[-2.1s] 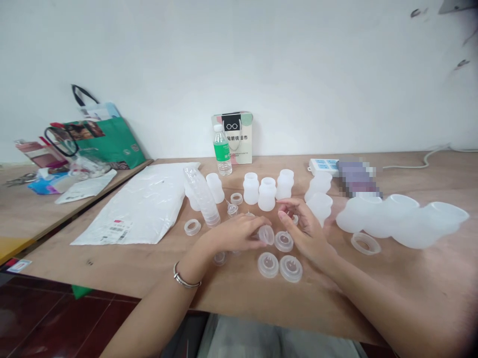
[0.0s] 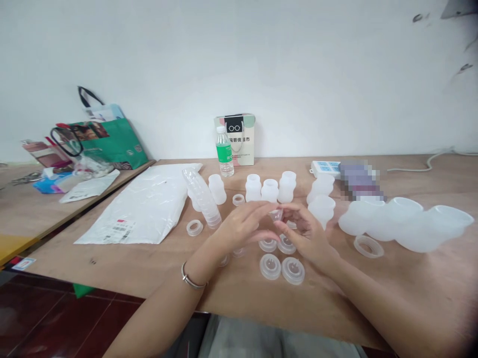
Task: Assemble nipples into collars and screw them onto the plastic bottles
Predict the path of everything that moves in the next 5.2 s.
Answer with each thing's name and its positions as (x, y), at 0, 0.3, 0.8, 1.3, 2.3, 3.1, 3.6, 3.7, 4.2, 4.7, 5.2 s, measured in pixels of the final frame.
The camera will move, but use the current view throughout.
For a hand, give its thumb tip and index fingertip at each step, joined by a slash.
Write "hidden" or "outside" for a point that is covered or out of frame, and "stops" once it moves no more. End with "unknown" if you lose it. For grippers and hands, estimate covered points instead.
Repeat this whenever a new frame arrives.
translucent screw collar: (238, 200) (243, 202) (254, 206) (269, 212) (280, 212) (280, 214) (283, 214) (283, 214) (282, 215) (281, 208) (266, 223)
clear silicone nipple: (276, 214) (300, 200) (291, 202) (284, 209) (278, 212) (277, 215) (279, 215) (279, 215) (278, 215) (275, 208) (266, 221)
left hand: (278, 234)/(278, 208) (242, 201)/(245, 204) (244, 207)/(242, 201) (269, 220)/(270, 199) (269, 217)/(275, 210) (269, 217)/(271, 219) (270, 220)/(272, 222) (270, 220)/(272, 222) (269, 216)/(268, 218) (263, 210)/(265, 209) (267, 222)/(268, 218)
right hand: (276, 221)/(276, 210) (299, 204)/(301, 194) (288, 211)/(289, 196) (281, 217)/(281, 200) (278, 218)/(277, 215) (281, 219)/(274, 204) (281, 217)/(277, 204) (281, 217)/(277, 203) (285, 220)/(277, 204) (286, 215)/(286, 195) (305, 210)/(299, 205)

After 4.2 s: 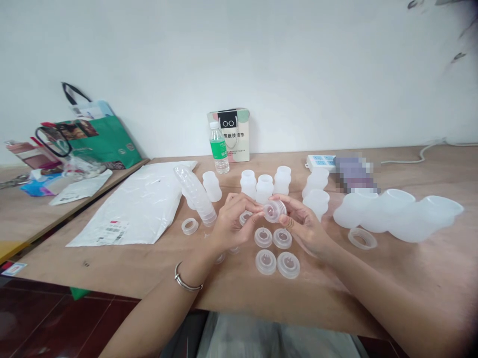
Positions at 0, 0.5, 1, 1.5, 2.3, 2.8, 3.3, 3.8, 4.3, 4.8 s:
translucent screw collar: (275, 211) (274, 204) (261, 219) (265, 219) stops
clear silicone nipple: (270, 211) (268, 204) (260, 217) (265, 216) stops
translucent screw collar: (287, 216) (287, 216) (287, 216) (287, 216) (288, 216) (288, 216) (291, 214) (268, 205) (273, 205) (271, 207)
clear silicone nipple: hidden hidden hidden hidden (277, 210) (317, 186) (306, 192) (284, 205) (272, 205) (269, 207)
left hand: (263, 213)/(262, 214) (258, 206)/(259, 206) (262, 218)/(264, 214) (230, 209)/(244, 201) (271, 221)/(285, 212) (288, 216)/(291, 215) (296, 212)/(291, 215) (268, 218)/(266, 197) (269, 218)/(271, 204) (264, 211)/(271, 208)
right hand: (279, 215)/(271, 200) (280, 210)/(281, 190) (299, 205)/(293, 200) (294, 205)/(289, 205) (277, 218)/(273, 196) (310, 195)/(317, 182) (301, 201)/(309, 184) (283, 214)/(283, 201) (280, 212)/(262, 208) (272, 217)/(268, 196)

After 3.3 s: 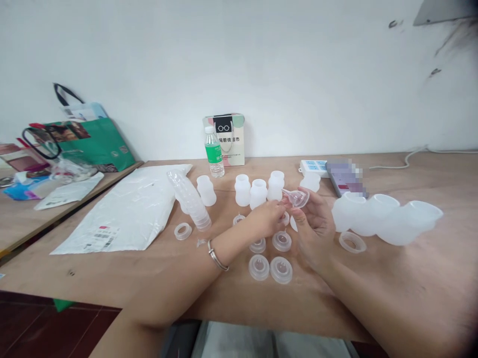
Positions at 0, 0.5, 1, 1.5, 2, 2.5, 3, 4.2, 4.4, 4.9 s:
translucent screw collar: (284, 219) (259, 211) (265, 210) (263, 213) (262, 218) (266, 215) (270, 203) (266, 215) (266, 214) (242, 191)
clear silicone nipple: (297, 198) (274, 211) (264, 211) (260, 214) (258, 219) (261, 216) (265, 203) (260, 216) (260, 215) (237, 192)
left hand: (288, 217)/(283, 220) (260, 224)/(257, 203) (261, 223)/(263, 210) (256, 217)/(263, 214) (249, 211)/(253, 213) (251, 214)/(254, 214) (236, 203)/(244, 198) (254, 215)/(251, 218) (254, 217)/(252, 218) (231, 196)/(232, 197)
right hand: (291, 207)/(299, 190) (274, 219)/(274, 206) (272, 217)/(255, 214) (264, 222)/(260, 201) (261, 229)/(262, 209) (264, 221)/(265, 205) (269, 213)/(273, 193) (268, 224)/(267, 204) (268, 222)/(268, 203) (272, 214)/(276, 192)

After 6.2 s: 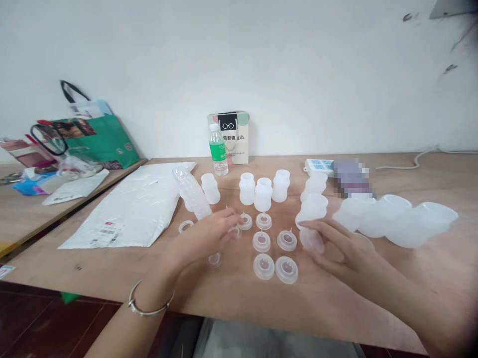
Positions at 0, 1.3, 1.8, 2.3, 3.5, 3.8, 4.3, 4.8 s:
wide translucent screw collar: (311, 239) (271, 225) (267, 225) (264, 240) (256, 234) (242, 244) (235, 250) (235, 250)
clear silicone nipple: (235, 232) (270, 222) (267, 224) (267, 238) (267, 231) (244, 243) (236, 245) (236, 245)
left hand: (234, 229)/(244, 230) (272, 240)/(278, 229) (270, 240)/(273, 217) (275, 251)/(268, 231) (263, 246)/(266, 224) (246, 253)/(243, 239) (223, 263)/(222, 238) (203, 247)/(209, 236)
right hand: (306, 246)/(300, 229) (278, 230)/(280, 211) (275, 229)/(270, 227) (270, 232)/(274, 238) (274, 232)/(274, 233) (272, 244)/(270, 251) (356, 235)/(356, 245) (355, 244)/(359, 249)

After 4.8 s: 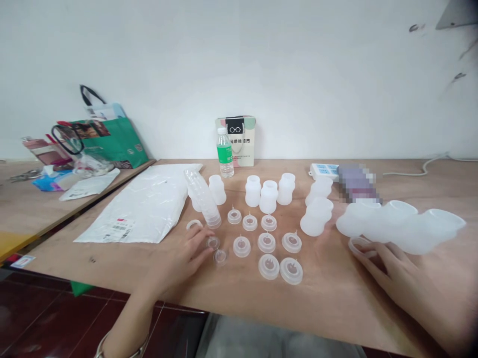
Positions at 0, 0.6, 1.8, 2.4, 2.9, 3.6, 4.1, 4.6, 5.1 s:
wide translucent screw collar: (363, 248) (325, 238) (263, 237) (270, 225) (269, 225) (266, 226) (270, 235) (268, 231) (267, 224)
clear silicone nipple: (213, 243) (209, 237) (261, 233) (269, 225) (269, 225) (266, 226) (271, 234) (270, 232) (272, 224)
left hand: (210, 246)/(216, 235) (206, 239)/(212, 238) (278, 236)/(262, 225) (273, 241)/(277, 212) (274, 240)/(275, 214) (272, 235)/(268, 217) (277, 246)/(276, 227) (272, 243)/(272, 222) (247, 220)/(246, 193)
right hand: (360, 247)/(364, 253) (328, 253)/(326, 252) (268, 252)/(269, 230) (275, 237)/(282, 215) (274, 233)/(275, 220) (277, 232)/(276, 238) (285, 232)/(278, 238) (282, 229)/(279, 236) (281, 227)/(277, 226)

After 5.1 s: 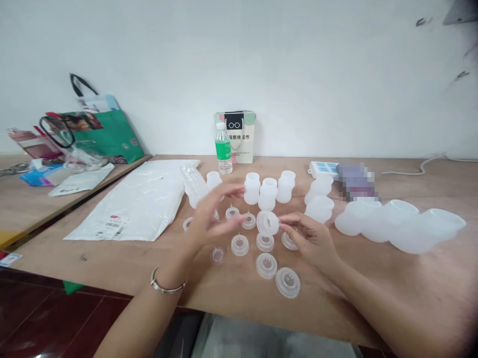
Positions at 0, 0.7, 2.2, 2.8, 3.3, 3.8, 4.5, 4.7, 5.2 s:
wide translucent screw collar: (267, 223) (277, 229) hidden hidden hidden hidden hidden hidden hidden
translucent screw collar: (189, 225) (191, 228) (267, 211) (274, 223) (274, 222) (277, 224) (280, 224) (280, 223) (285, 221)
clear silicone nipple: (218, 255) (218, 255) (281, 220) (274, 223) (272, 222) stops
left hand: (247, 219)/(246, 191) (198, 229)/(196, 223) (270, 228)/(273, 199) (276, 240)/(280, 213) (271, 225)/(281, 212) (269, 221)/(277, 211) (267, 218)/(258, 214) (266, 218)/(260, 216) (266, 225)/(268, 216)
right hand: (282, 225)/(277, 224) (280, 223)/(275, 223) (282, 229)/(281, 215) (275, 235)/(276, 224) (274, 233)/(271, 221) (276, 237)/(276, 216) (281, 232)/(278, 216) (283, 232)/(278, 216) (284, 228)/(285, 213)

